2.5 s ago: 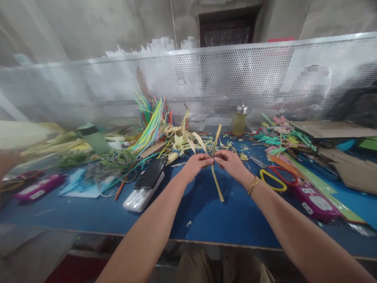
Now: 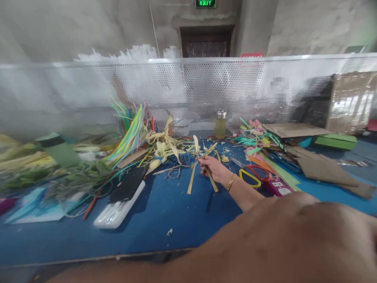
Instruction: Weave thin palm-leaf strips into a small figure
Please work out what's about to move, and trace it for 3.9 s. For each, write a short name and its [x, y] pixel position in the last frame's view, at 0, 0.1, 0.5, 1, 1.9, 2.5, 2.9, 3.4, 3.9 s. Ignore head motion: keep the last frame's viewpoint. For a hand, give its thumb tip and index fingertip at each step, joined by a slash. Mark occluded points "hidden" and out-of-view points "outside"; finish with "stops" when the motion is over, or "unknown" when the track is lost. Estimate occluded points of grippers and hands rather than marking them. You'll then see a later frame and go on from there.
pale woven palm-leaf strips: [199, 160] [199, 159] [195, 161] [193, 164] [193, 165] [194, 164] [194, 165] [195, 164] [199, 163]
right hand: [199, 161]/[198, 160] [199, 161]/[198, 160] [195, 164]/[195, 160] [195, 167]/[198, 170] [196, 167]/[196, 168] [196, 161]/[196, 165] [195, 162]/[200, 165] [198, 158]/[204, 163] [198, 157]/[200, 161]

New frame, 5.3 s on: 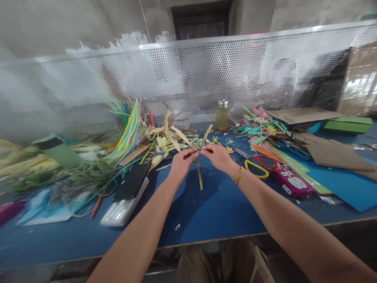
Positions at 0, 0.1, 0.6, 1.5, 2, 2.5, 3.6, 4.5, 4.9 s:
right hand: [201, 152]/[202, 156] [200, 153]/[201, 154] [200, 153]/[199, 153] [200, 154]/[198, 154] [202, 153]/[200, 155] [200, 155]/[200, 153] [197, 159]/[200, 162] [195, 154]/[197, 157] [198, 152]/[199, 156]

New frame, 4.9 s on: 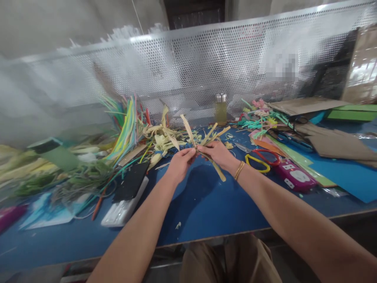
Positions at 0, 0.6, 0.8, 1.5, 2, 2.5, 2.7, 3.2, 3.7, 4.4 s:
pale woven palm-leaf strips: [196, 149] [196, 152] [196, 151] [198, 153] [199, 156] [199, 157] [199, 153] [197, 151] stops
left hand: [199, 150]/[198, 150] [195, 150]/[193, 150] [195, 149]/[194, 149] [200, 155]/[195, 155] [201, 157]/[198, 159] [202, 156]/[196, 160] [199, 154]/[200, 156] [200, 154]/[203, 151] [199, 153]/[202, 157] [200, 153]/[201, 155]
right hand: [197, 149]/[198, 153] [198, 152]/[201, 155] [198, 151]/[201, 154] [200, 154]/[201, 158] [200, 156]/[204, 160] [202, 158]/[205, 161] [202, 154]/[208, 158] [201, 150]/[202, 154] [201, 151]/[204, 155] [202, 155]/[202, 159]

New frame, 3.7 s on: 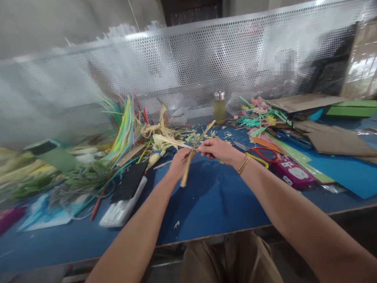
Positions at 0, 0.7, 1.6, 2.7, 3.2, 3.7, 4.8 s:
left hand: [197, 152]/[200, 156] [197, 151]/[199, 154] [194, 149]/[194, 148] [189, 149]/[188, 149] [192, 149]/[191, 148] [193, 148]/[191, 148] [192, 146]/[191, 154]
right hand: [199, 150]/[202, 153] [200, 154]/[200, 158] [196, 152]/[199, 155] [202, 148]/[203, 150] [197, 150]/[194, 153] [196, 151]/[196, 150] [197, 148]/[197, 149]

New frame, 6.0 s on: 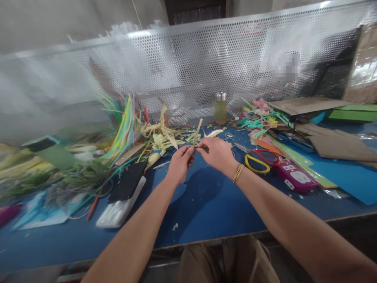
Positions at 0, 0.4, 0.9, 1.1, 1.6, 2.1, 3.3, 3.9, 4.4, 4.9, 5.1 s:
left hand: [196, 148]/[194, 154] [191, 148]/[192, 151] [192, 149]/[191, 150] [194, 149]/[193, 152] [194, 150]/[195, 157] [195, 154]/[192, 159] [197, 150]/[198, 155] [189, 147]/[188, 153] [189, 149]/[186, 156] [191, 149]/[190, 154] [193, 149]/[193, 152]
right hand: [199, 150]/[200, 151] [195, 153]/[194, 154] [193, 154]/[193, 157] [193, 153]/[195, 154] [195, 149]/[201, 153] [193, 149]/[198, 154] [197, 143]/[203, 147] [192, 151]/[196, 150] [192, 156]/[191, 159] [193, 151]/[192, 155] [195, 148]/[195, 151]

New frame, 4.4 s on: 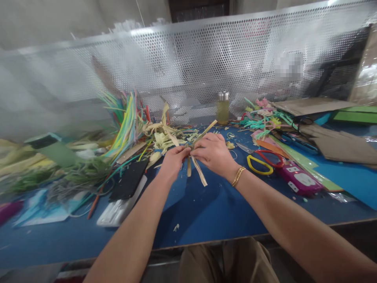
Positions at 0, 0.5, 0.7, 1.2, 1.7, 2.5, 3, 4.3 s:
left hand: [191, 149]/[188, 156] [193, 149]/[192, 153] [195, 148]/[195, 152] [199, 151]/[198, 154] [194, 149]/[191, 156] [197, 156]/[193, 153] [197, 153]/[196, 154] [192, 147]/[189, 153]
right hand: [194, 156]/[193, 159] [195, 151]/[194, 154] [197, 148]/[197, 151] [198, 147]/[201, 152] [195, 149]/[196, 149] [196, 151]/[201, 154] [199, 151]/[200, 150] [198, 150]/[202, 155]

